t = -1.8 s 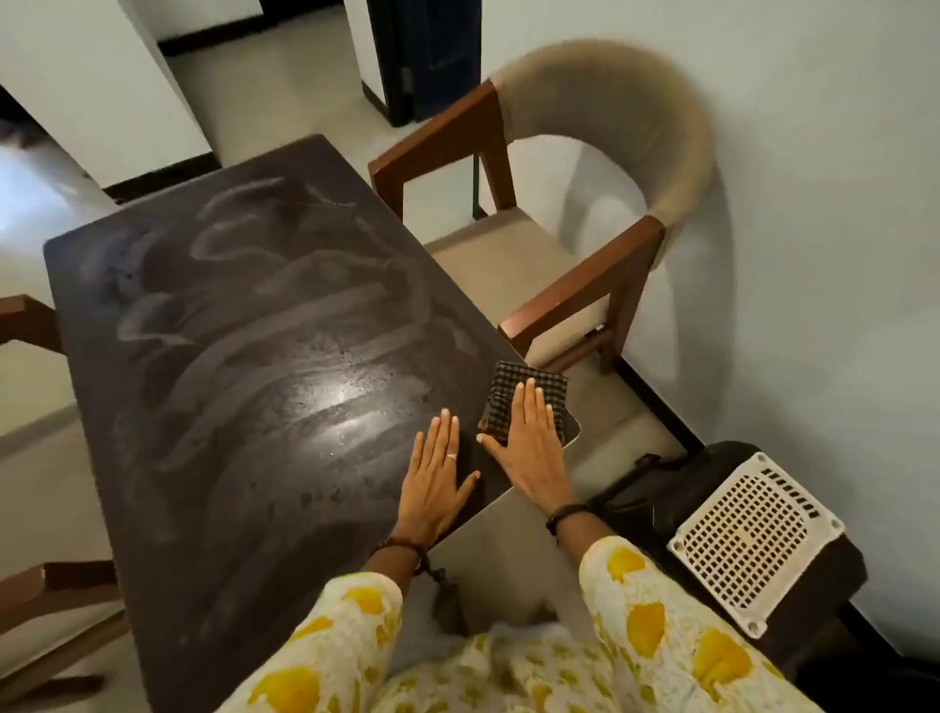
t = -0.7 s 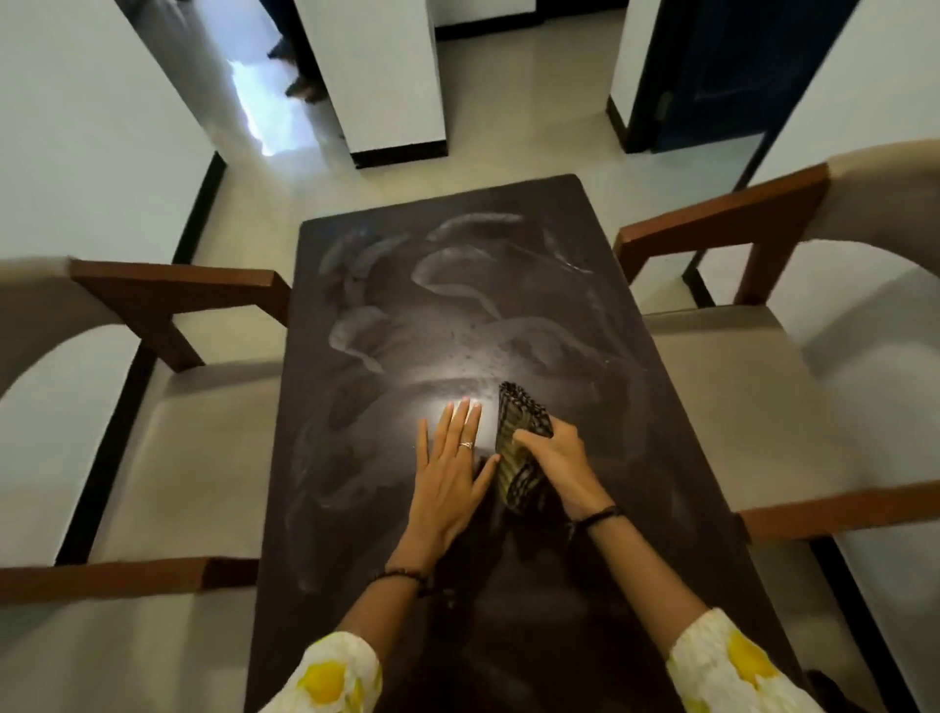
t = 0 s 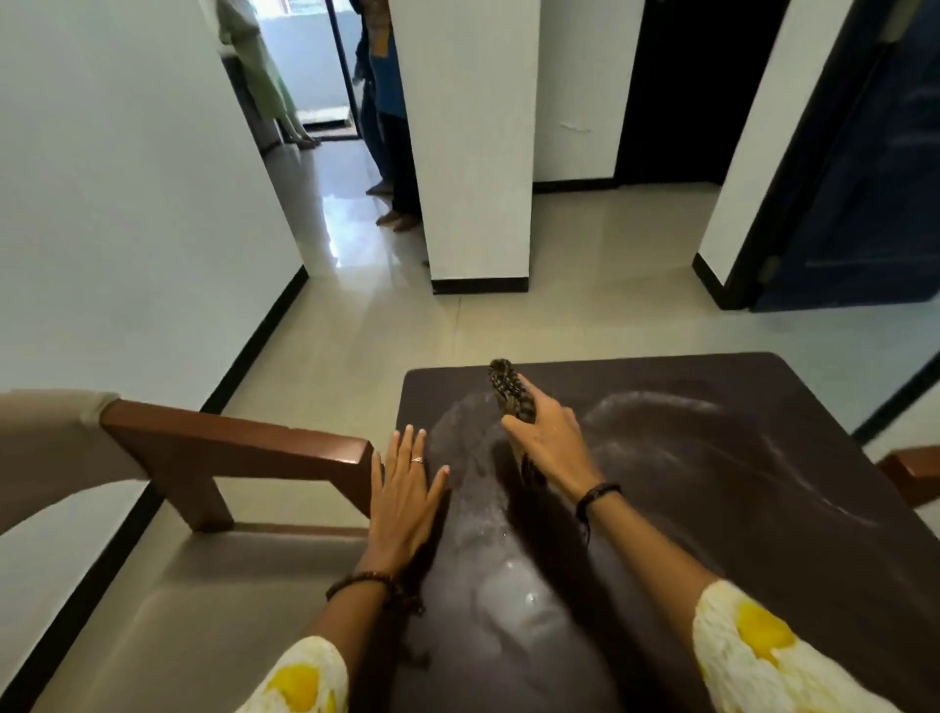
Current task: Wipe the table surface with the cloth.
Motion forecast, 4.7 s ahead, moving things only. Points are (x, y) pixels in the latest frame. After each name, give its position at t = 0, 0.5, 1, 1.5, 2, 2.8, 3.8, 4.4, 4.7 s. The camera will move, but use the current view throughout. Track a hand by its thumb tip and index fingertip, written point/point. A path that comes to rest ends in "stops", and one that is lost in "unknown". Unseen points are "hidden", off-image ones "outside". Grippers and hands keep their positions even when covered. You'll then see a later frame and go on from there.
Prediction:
dark checkered folded cloth: (515, 412) (451, 397) (435, 387) (439, 386) (556, 375) (510, 395) (585, 393) (669, 378) (613, 392)
left hand: (449, 464)/(415, 423) (421, 439)/(398, 410) (416, 443)/(402, 414) (426, 442)/(399, 410) (434, 441)/(408, 411) (433, 442)/(409, 413) (572, 445)/(543, 412) (578, 445)/(554, 414) (577, 444)/(553, 414)
right hand: (504, 418)/(510, 376) (411, 410)/(424, 375) (409, 394)/(407, 371) (409, 397)/(412, 369) (522, 372)/(536, 348) (474, 399)/(488, 367) (559, 399)/(553, 370) (639, 372)/(640, 348) (589, 395)/(578, 368)

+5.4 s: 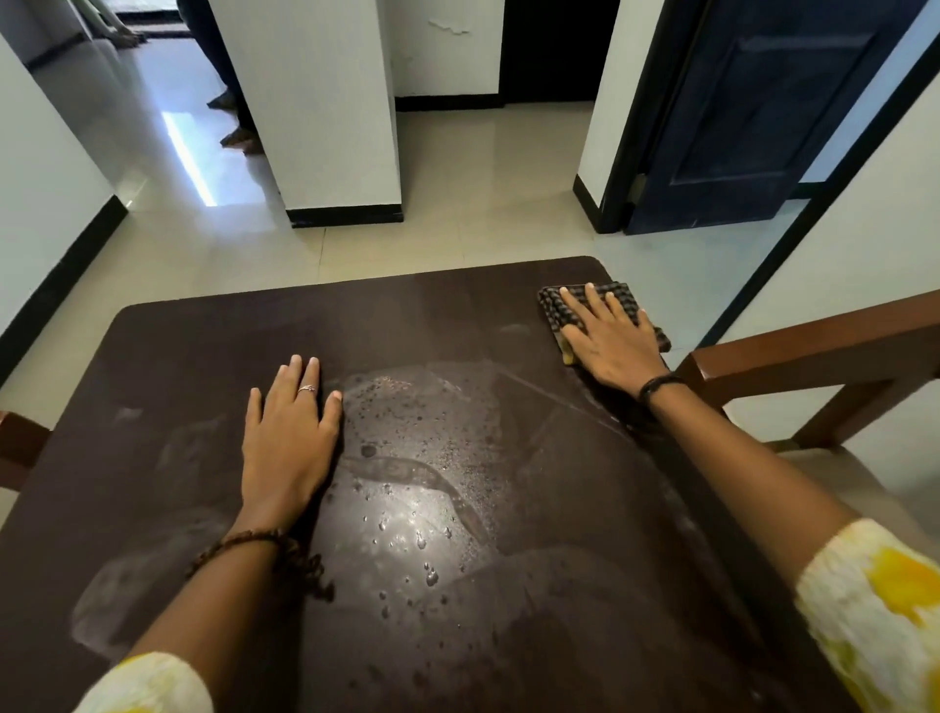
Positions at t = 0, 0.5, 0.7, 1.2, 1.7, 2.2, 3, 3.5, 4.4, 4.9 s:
dark checkered folded cloth: (601, 322) (607, 312) (522, 310) (520, 317) (261, 319) (116, 396) (217, 414) (148, 439) (306, 422) (512, 390)
left hand: (331, 390)/(308, 353) (334, 387)/(310, 350) (319, 387)/(297, 348) (102, 477)/(86, 444) (85, 488)/(54, 447) (69, 494)/outside (42, 515)/(10, 460) (57, 508)/(24, 455) (97, 497)/(109, 452) (97, 508)/(123, 461)
right hand: (568, 321)/(568, 286) (570, 305)/(582, 274) (472, 300)/(500, 270) (481, 315)/(489, 283) (194, 321)/(228, 283) (45, 433)/(47, 383) (166, 439)/(156, 391) (95, 478)/(70, 436) (256, 447)/(249, 394) (463, 391)/(470, 347)

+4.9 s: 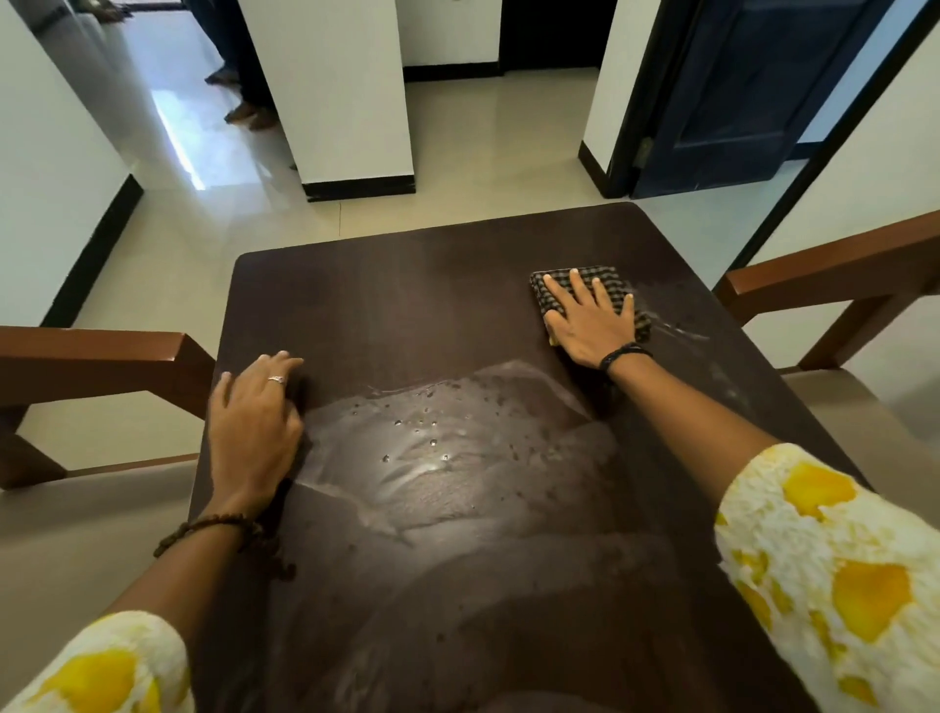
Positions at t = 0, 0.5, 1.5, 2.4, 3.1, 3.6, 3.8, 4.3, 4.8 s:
dark checkered folded cloth: (587, 306) (607, 298) (679, 284) (641, 309) (623, 320) (552, 325) (542, 320) (337, 351) (300, 344)
left hand: (282, 396)/(293, 363) (562, 392)/(532, 359) (563, 390)/(534, 356) (539, 390)/(497, 356) (315, 472)/(291, 436) (280, 472)/(272, 441) (273, 475)/(252, 442) (241, 484)/(197, 456) (191, 506)/(182, 476)
right hand: (549, 308)/(548, 274) (574, 306)/(567, 271) (642, 290)/(641, 258) (591, 304)/(607, 272) (570, 318)/(583, 282) (510, 327)/(518, 289) (486, 314)/(512, 284) (295, 370)/(288, 329) (234, 357)/(255, 314)

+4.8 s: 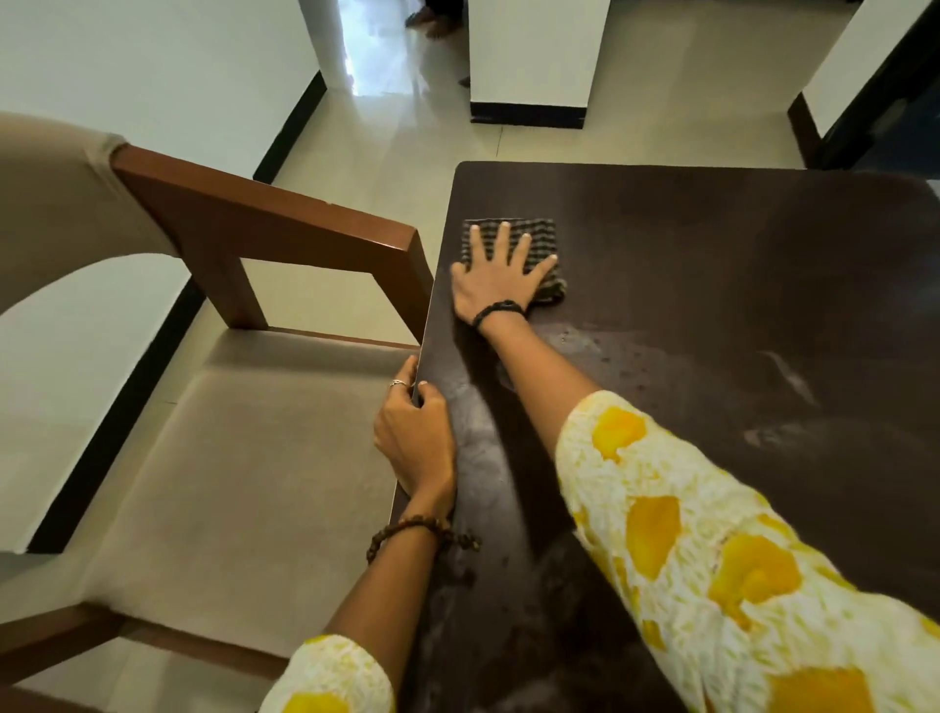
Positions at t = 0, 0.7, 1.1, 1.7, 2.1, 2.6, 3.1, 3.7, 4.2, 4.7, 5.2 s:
dark checkered folded cloth: (511, 263) (469, 300) (704, 313) (573, 307) (620, 324) (816, 325) (689, 334) (903, 359) outside outside (908, 345)
left hand: (417, 383)/(408, 356) (412, 402)/(389, 356) (415, 406)/(419, 360) (426, 390)/(420, 360) (444, 373)/(442, 345) (621, 400)/(591, 362) (616, 397)/(586, 361) (780, 430)/(770, 397) (847, 446)/(819, 408) stops
right hand: (455, 262)/(476, 225) (419, 313)/(430, 267) (653, 308)/(680, 268) (529, 324)/(531, 276) (565, 333)/(575, 282) (764, 328)/(769, 281) (646, 355)/(642, 305) (835, 356)/(847, 305) outside outside (851, 343)/(868, 294)

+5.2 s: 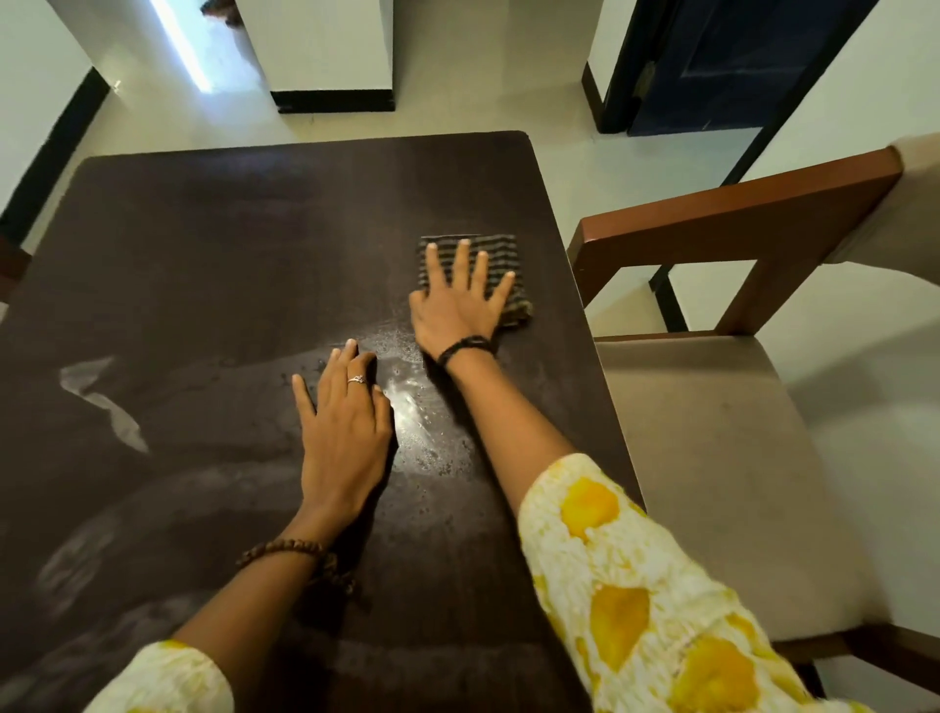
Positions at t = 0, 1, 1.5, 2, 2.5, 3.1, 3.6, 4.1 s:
dark checkered folded cloth: (472, 281) (566, 342) (417, 337) (510, 346) (334, 350) (221, 370) (241, 372) (148, 364)
left hand: (374, 382)/(370, 350) (372, 383)/(365, 357) (265, 378)/(278, 345) (131, 431)/(135, 395) (133, 433)/(134, 394) (96, 437)/(110, 397) outside outside
right hand: (417, 287)/(435, 240) (518, 349)/(527, 298) (355, 348)/(369, 295) (452, 345)/(473, 297) (285, 375)/(283, 321) (160, 397)/(164, 338) (171, 379)/(217, 326) (91, 401)/(131, 335)

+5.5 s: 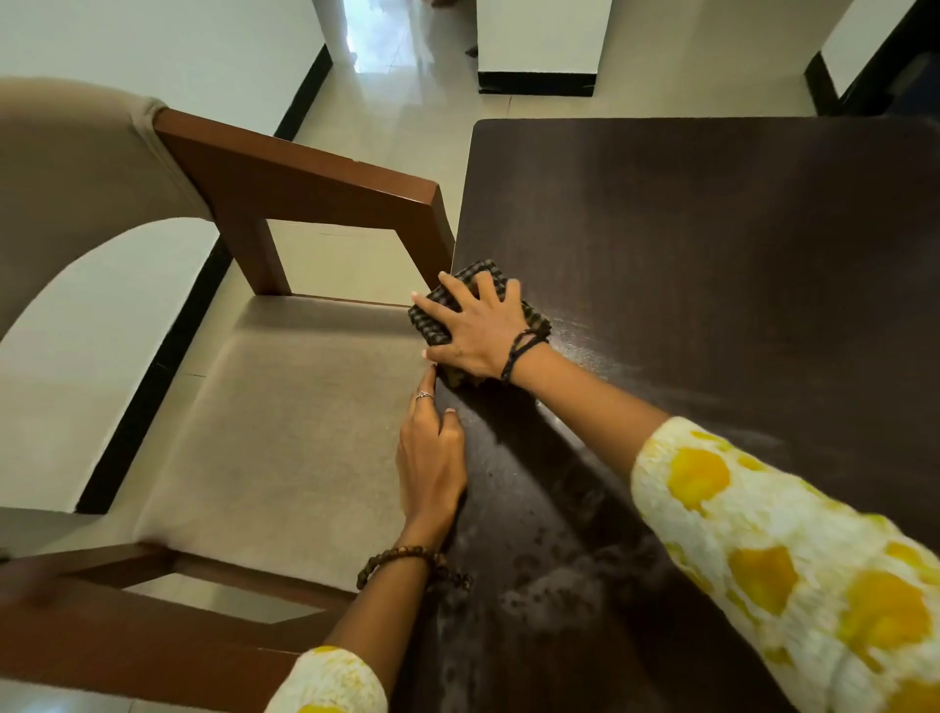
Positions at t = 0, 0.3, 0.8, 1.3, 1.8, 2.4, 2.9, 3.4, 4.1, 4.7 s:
dark checkered folded cloth: (476, 320) (474, 312) (623, 313) (519, 338) (801, 334) (841, 332) (739, 368) outside outside outside
left hand: (447, 403)/(426, 358) (447, 406)/(428, 361) (446, 405)/(434, 358) (445, 402)/(430, 353) (674, 455)/(640, 396) (658, 450)/(632, 410) (650, 449)/(621, 409) (881, 477)/(848, 427) (910, 478)/(872, 424) (923, 476)/(875, 426)
right hand: (423, 342)/(417, 284) (412, 319)/(419, 271) (580, 293)/(594, 247) (472, 335)/(484, 280) (752, 313)/(776, 263) (797, 311)/(806, 259) (688, 368)/(695, 304) outside outside outside

